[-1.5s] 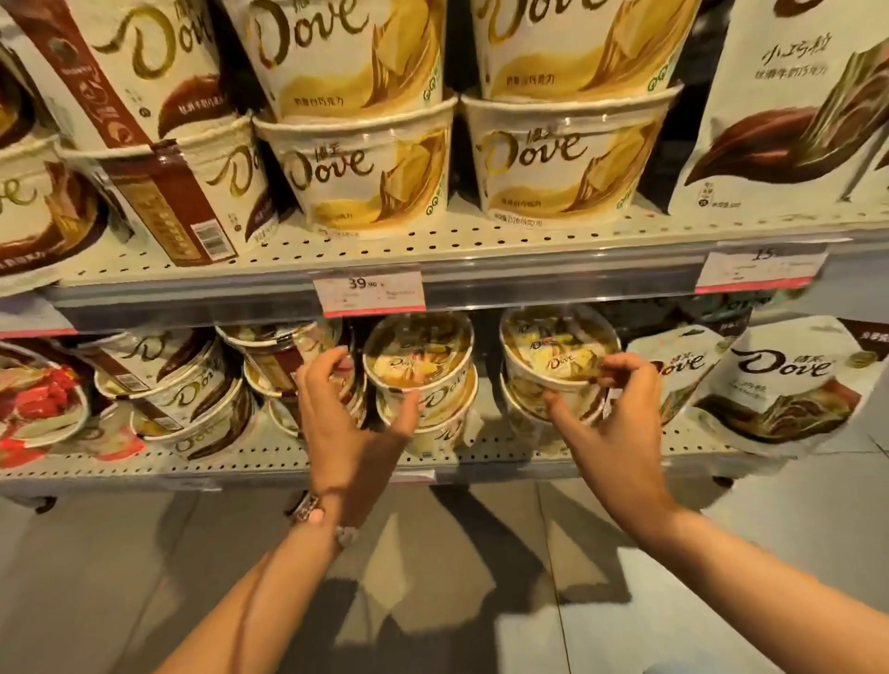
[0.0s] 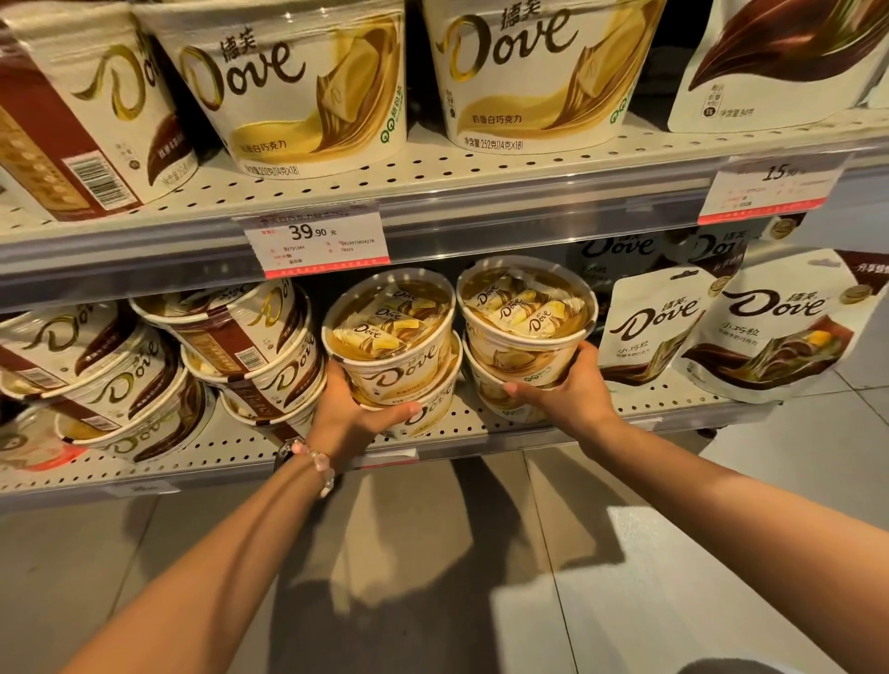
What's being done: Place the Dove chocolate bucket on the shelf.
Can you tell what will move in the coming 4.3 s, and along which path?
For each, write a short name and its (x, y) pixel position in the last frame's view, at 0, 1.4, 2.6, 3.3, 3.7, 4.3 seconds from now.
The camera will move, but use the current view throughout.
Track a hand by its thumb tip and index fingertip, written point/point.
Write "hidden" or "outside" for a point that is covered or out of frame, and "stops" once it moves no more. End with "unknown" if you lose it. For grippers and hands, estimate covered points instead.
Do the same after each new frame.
left hand: (419, 411)/(370, 353) (437, 397)/(332, 384) (425, 415)/(356, 370) (447, 398)/(351, 382) (434, 411)/(351, 371) (431, 412)/(358, 373)
right hand: (500, 386)/(555, 339) (508, 403)/(597, 376) (509, 397)/(568, 355) (483, 387)/(586, 368) (490, 387)/(582, 360) (485, 389)/(571, 353)

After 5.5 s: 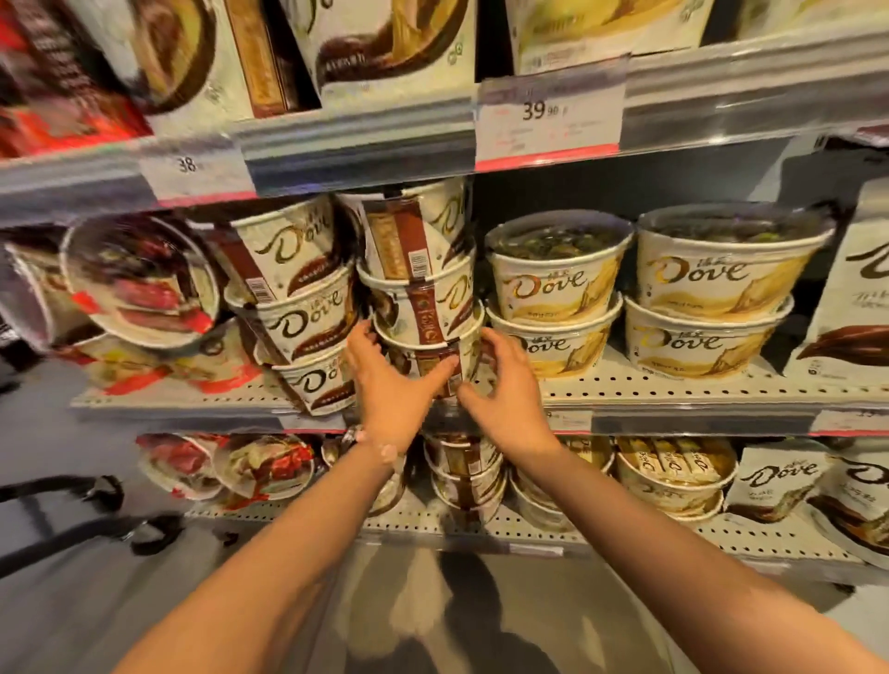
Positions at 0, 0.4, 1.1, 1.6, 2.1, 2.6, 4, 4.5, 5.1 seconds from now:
stack of three brown Dove tubs: (420, 289) (437, 281) (435, 295) (431, 291) (423, 294) (424, 288) (423, 288) (421, 286) (410, 287)
left hand: (453, 359)/(372, 322) (466, 354)/(375, 317) (432, 365)/(385, 309) (457, 358)/(378, 328) (431, 362)/(382, 325) (430, 362)/(384, 343) (433, 368)/(376, 340) (427, 366)/(377, 338) (359, 374)/(326, 362)
right hand: (454, 384)/(479, 328) (428, 378)/(471, 329) (421, 384)/(467, 345) (412, 386)/(457, 322) (418, 392)/(459, 329) (416, 389)/(458, 316) (414, 382)/(468, 314) (409, 376)/(480, 323) (404, 379)/(448, 338)

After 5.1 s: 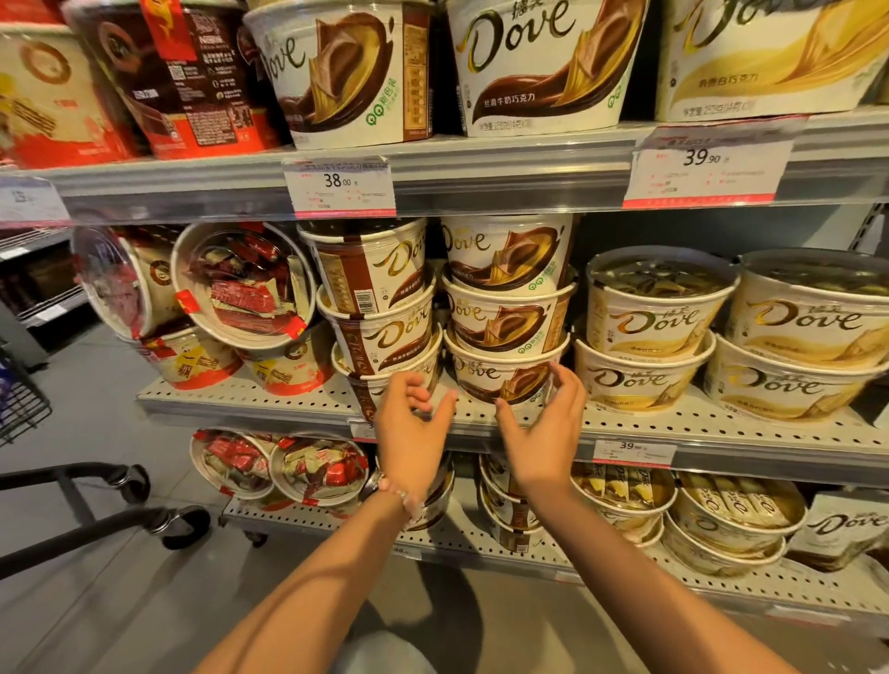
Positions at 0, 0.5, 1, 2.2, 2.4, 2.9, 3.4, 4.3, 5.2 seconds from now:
stack of three brown Dove tubs: (378, 322) (377, 318) (375, 314) (381, 310) (382, 309) (385, 307) (387, 306) (389, 302) (371, 291)
left hand: (451, 391)/(420, 377) (407, 388)/(338, 368) (398, 391)/(342, 363) (408, 391)/(332, 349) (411, 389)/(333, 348) (406, 387)/(341, 338) (410, 380)/(329, 343) (393, 380)/(337, 336) (440, 468)/(423, 447)
right hand: (492, 400)/(538, 363) (368, 410)/(419, 342) (357, 407)/(414, 326) (374, 401)/(424, 332) (372, 401)/(426, 338) (376, 397)/(438, 343) (375, 391)/(431, 340) (374, 388)/(445, 352) (491, 468)/(484, 450)

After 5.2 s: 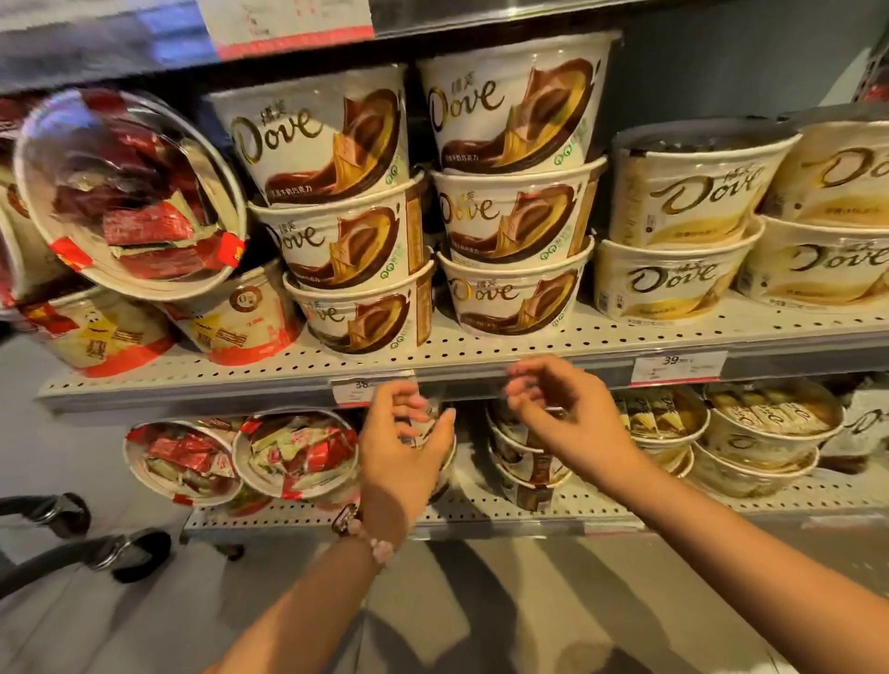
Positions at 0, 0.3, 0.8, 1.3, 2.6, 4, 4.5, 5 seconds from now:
stack of three brown Dove tubs: (525, 459) (525, 459) (537, 433) (529, 434) (521, 430) (517, 430) (519, 433) (517, 439)
left hand: (453, 420)/(429, 397) (516, 487)/(491, 444) (531, 482)/(505, 436) (544, 486)/(499, 439) (551, 466)/(484, 416) (545, 461)/(476, 416) (531, 471)/(479, 421) (432, 497)/(378, 482)
right hand: (519, 408)/(508, 387) (570, 477)/(574, 476) (512, 488)/(566, 426) (524, 492)/(552, 430) (535, 481)/(552, 420) (524, 468)/(553, 416) (525, 469)/(556, 420) (445, 503)/(458, 465)

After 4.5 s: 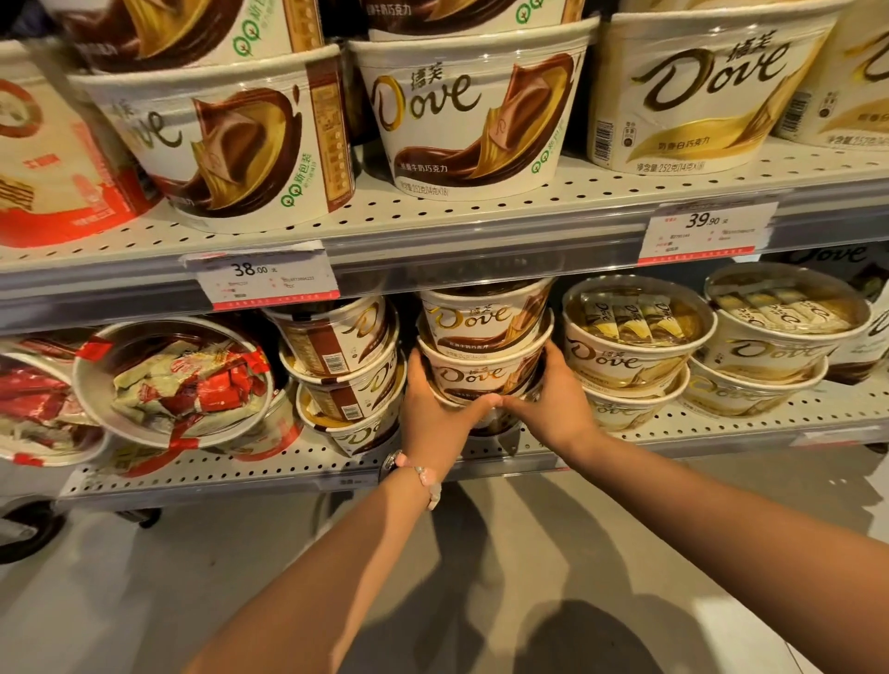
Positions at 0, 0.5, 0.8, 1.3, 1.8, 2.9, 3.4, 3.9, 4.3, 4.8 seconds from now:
stack of three brown Dove tubs: (342, 371) (342, 371) (345, 365) (351, 363) (357, 367) (356, 366) (358, 360) (356, 361) (360, 366) (368, 380)
left hand: (501, 397)/(435, 342) (377, 436)/(307, 423) (374, 425)/(314, 394) (365, 427)/(328, 394) (356, 425)/(325, 389) (345, 418)/(328, 376) (379, 412)/(323, 393) (367, 419)/(327, 388) (365, 423)/(340, 385) (364, 423)/(319, 397)
right hand: (493, 396)/(530, 337) (393, 443)/(410, 396) (346, 438)/(395, 370) (345, 439)/(392, 363) (355, 435)/(404, 373) (352, 453)/(393, 386) (355, 429)/(397, 376) (348, 432)/(399, 380) (340, 445)/(400, 386) (349, 432)/(400, 386)

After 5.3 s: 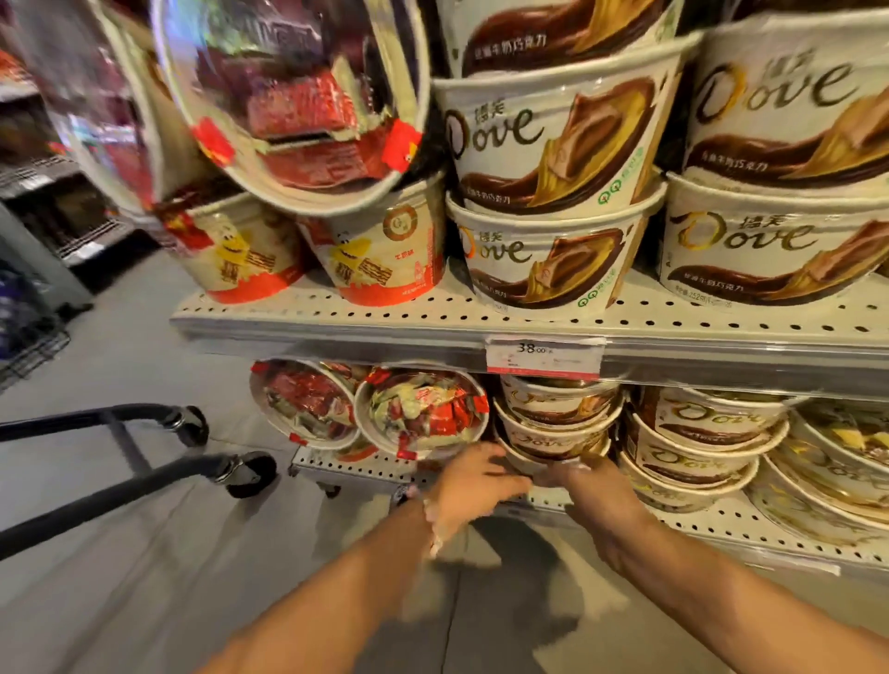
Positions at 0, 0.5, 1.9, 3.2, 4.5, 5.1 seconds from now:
cream and red Nestle wafer tub: (111, 111) (111, 111) (143, 101) (144, 129) stops
cream and red Nestle wafer tub: (294, 86) (294, 86) (257, 44) (308, 96) stops
left hand: (523, 480)/(508, 454) (200, 238)/(168, 226) (72, 89)/(59, 53) (139, 184)/(96, 123) (201, 185)/(115, 132) (189, 188)/(119, 143)
right hand: (524, 468)/(539, 444) (350, 231)/(424, 135) outside (255, 180)/(414, 97) (287, 183)/(426, 110) (282, 177)/(425, 118)

